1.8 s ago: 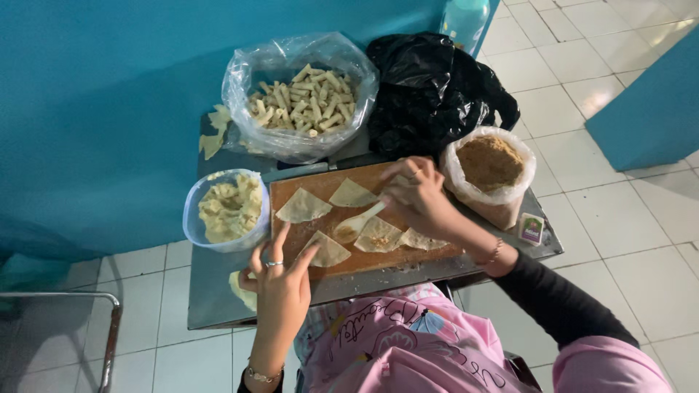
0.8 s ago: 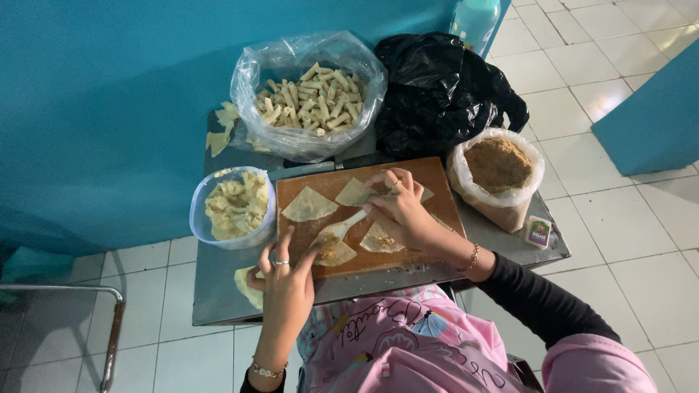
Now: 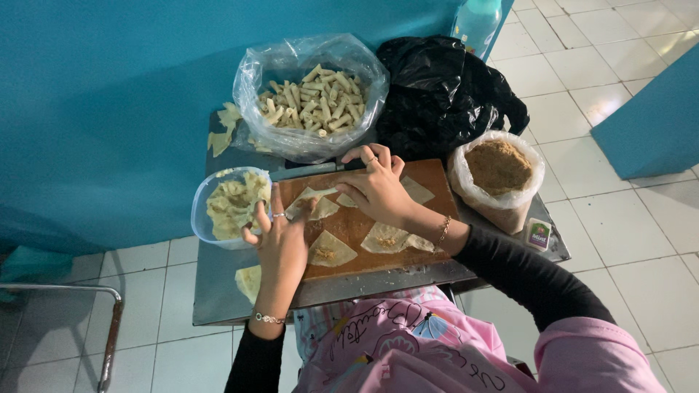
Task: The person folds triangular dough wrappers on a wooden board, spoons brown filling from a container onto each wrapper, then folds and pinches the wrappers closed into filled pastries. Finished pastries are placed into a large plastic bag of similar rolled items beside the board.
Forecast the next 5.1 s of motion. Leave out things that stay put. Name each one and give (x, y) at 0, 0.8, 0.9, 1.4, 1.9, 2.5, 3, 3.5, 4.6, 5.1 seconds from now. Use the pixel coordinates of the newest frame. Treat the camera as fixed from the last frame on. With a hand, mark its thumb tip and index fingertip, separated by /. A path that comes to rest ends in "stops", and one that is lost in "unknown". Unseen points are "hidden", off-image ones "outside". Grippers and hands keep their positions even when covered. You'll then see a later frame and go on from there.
white plastic spoon: (319, 193) (325, 193) (329, 187) (495, 160) (483, 169) (486, 178) (500, 157) (382, 176) (391, 174) (450, 217)
left hand: (291, 232)/(315, 205) (292, 229)/(308, 204) (296, 225)/(306, 204) (294, 189)/(291, 189) (297, 197)/(307, 184) (322, 194)/(324, 187) (328, 197)/(333, 187) (329, 206)/(351, 186) (336, 205)/(360, 184) (389, 245)/(417, 223)
right hand: (341, 190)/(339, 184) (348, 191)/(345, 182) (356, 188)/(354, 181) (527, 167)/(524, 168) (501, 168)/(496, 163) (500, 176)/(496, 169) (537, 151)/(529, 156) (402, 169)/(401, 165) (418, 164)/(416, 163) (482, 215)/(481, 206)

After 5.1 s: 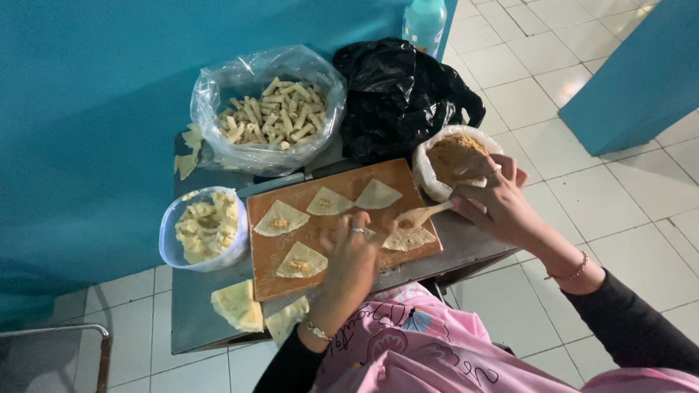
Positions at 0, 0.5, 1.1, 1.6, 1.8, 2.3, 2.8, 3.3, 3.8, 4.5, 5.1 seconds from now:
white plastic spoon: (425, 213) (424, 221) (431, 219) (464, 201) (468, 196) (480, 160) (457, 169) (458, 155) (403, 181) (399, 186) (461, 170)
loose spare dough wrapper: (286, 320) hidden hidden hidden hidden (243, 314) (232, 307) stops
left hand: (370, 247)/(394, 222) (384, 251)/(407, 228) (366, 260)/(367, 248) (329, 338)/(320, 328) (328, 329)/(322, 304) (232, 322)/(234, 295) (218, 313)/(214, 289) (210, 305)/(214, 289) (236, 316)/(231, 298) (263, 297)/(256, 295) (349, 251)/(335, 246)
right hand: (454, 208)/(453, 199) (451, 221)/(448, 212) (468, 217)/(466, 211) (511, 197)/(505, 205) (520, 195)/(510, 203) (524, 164)/(518, 171) (478, 166)/(475, 162) (495, 151)/(489, 153) (431, 178)/(427, 173) (428, 197)/(422, 190) (484, 167)/(508, 149)

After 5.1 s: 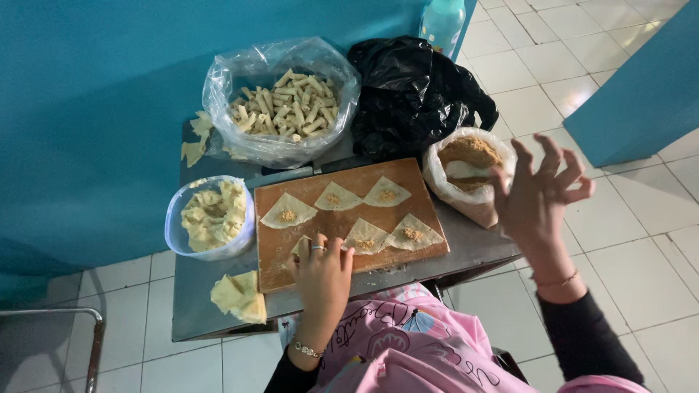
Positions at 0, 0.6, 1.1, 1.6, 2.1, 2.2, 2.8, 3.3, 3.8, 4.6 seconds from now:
left hand: (352, 248)/(338, 243) (353, 248)/(351, 235) (364, 249)/(363, 225) (360, 252)/(365, 224) (365, 256)/(362, 247) (362, 257)/(359, 247) (362, 243)/(363, 235) (356, 249)/(357, 236) (352, 244)/(355, 234) (348, 249)/(353, 231)
right hand: (492, 171)/(517, 155) (388, 248)/(391, 233) (379, 248)/(382, 236) (384, 251)/(375, 228) (381, 256)/(375, 234) (376, 260)/(374, 230) (376, 245)/(372, 237) (377, 243)/(368, 237) (370, 242)/(364, 236) (375, 238)/(364, 227)

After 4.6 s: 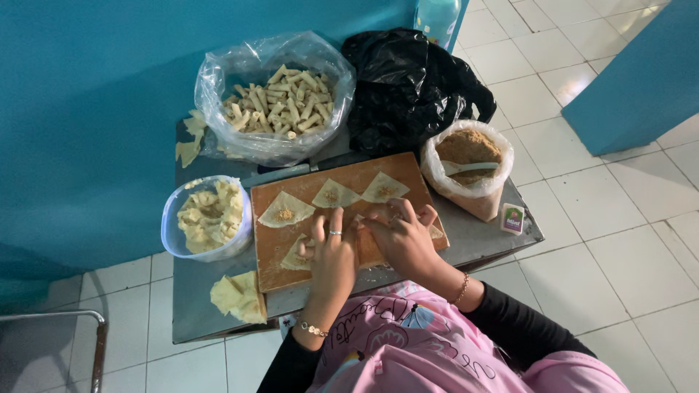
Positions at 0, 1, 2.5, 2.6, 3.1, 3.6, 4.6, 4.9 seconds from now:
triangular dough wrapper: (434, 231) (434, 231) (415, 228) (416, 227) (410, 222) stops
left hand: (347, 246)/(353, 228) (321, 242)/(320, 223) (399, 235)/(400, 219) (405, 232)/(404, 213) (411, 248)/(414, 223) (400, 243)/(408, 228) (400, 235)/(402, 222) (397, 237)/(401, 223)
right hand: (375, 234)/(363, 223) (363, 220)/(357, 208) (433, 235)/(439, 223) (435, 236)/(439, 216) (427, 248)/(429, 218) (429, 250)/(421, 197) (422, 234)/(414, 226) (420, 241)/(414, 230)

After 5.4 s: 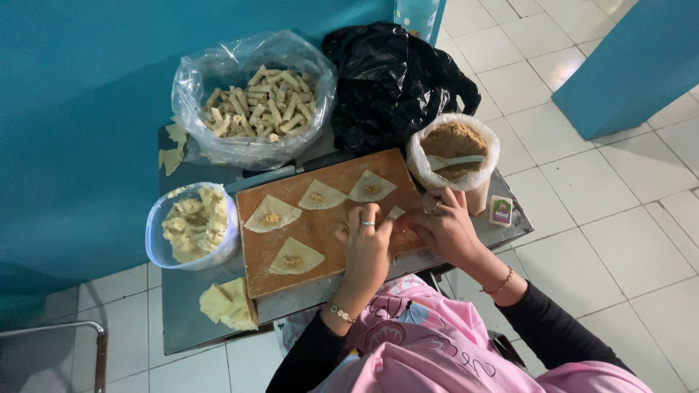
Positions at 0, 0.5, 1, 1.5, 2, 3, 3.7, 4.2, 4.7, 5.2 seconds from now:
left hand: (384, 234)/(391, 223) (392, 228)/(392, 220) (388, 236)/(386, 233) (384, 229)/(385, 220) (384, 231)/(382, 229) (283, 280)/(272, 269) (288, 266)/(280, 263) (297, 265)/(296, 249) (296, 275)/(299, 259) (300, 260)/(300, 256)
right hand: (411, 228)/(403, 221) (408, 230)/(402, 220) (410, 226)/(404, 218) (410, 224)/(399, 211) (406, 219)/(397, 203) (300, 184)/(285, 142) (317, 262)/(319, 247) (313, 265)/(314, 247) (314, 274)/(304, 241) (312, 265)/(310, 238)

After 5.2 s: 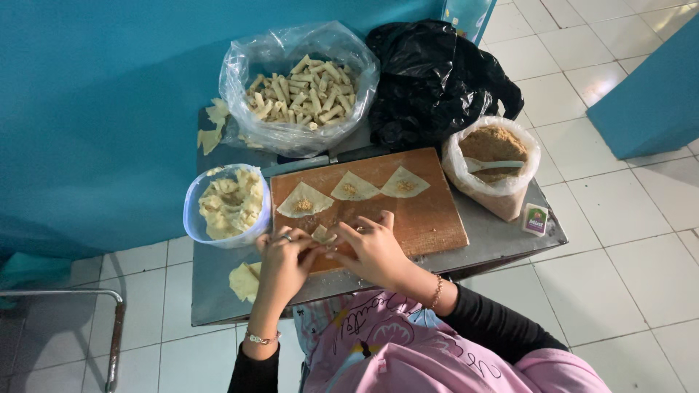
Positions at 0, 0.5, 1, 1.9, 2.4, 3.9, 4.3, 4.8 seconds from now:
triangular dough wrapper: (322, 238) (320, 235) (319, 234) (315, 225) (314, 223) (278, 183) (277, 153) hidden
left hand: (322, 250)/(322, 247) (316, 257)/(316, 249) (317, 249)/(312, 242) (311, 265)/(312, 249) (308, 255)/(313, 218) (279, 192)/(274, 195) (277, 159)/(269, 165) (282, 117)/(286, 116)
right hand: (333, 256)/(334, 229) (335, 253)/(328, 246) (329, 248)/(328, 242) (338, 242)/(323, 229) (339, 238)/(324, 217) (329, 145)/(319, 133) (341, 149)/(334, 141) (384, 146)/(381, 139)

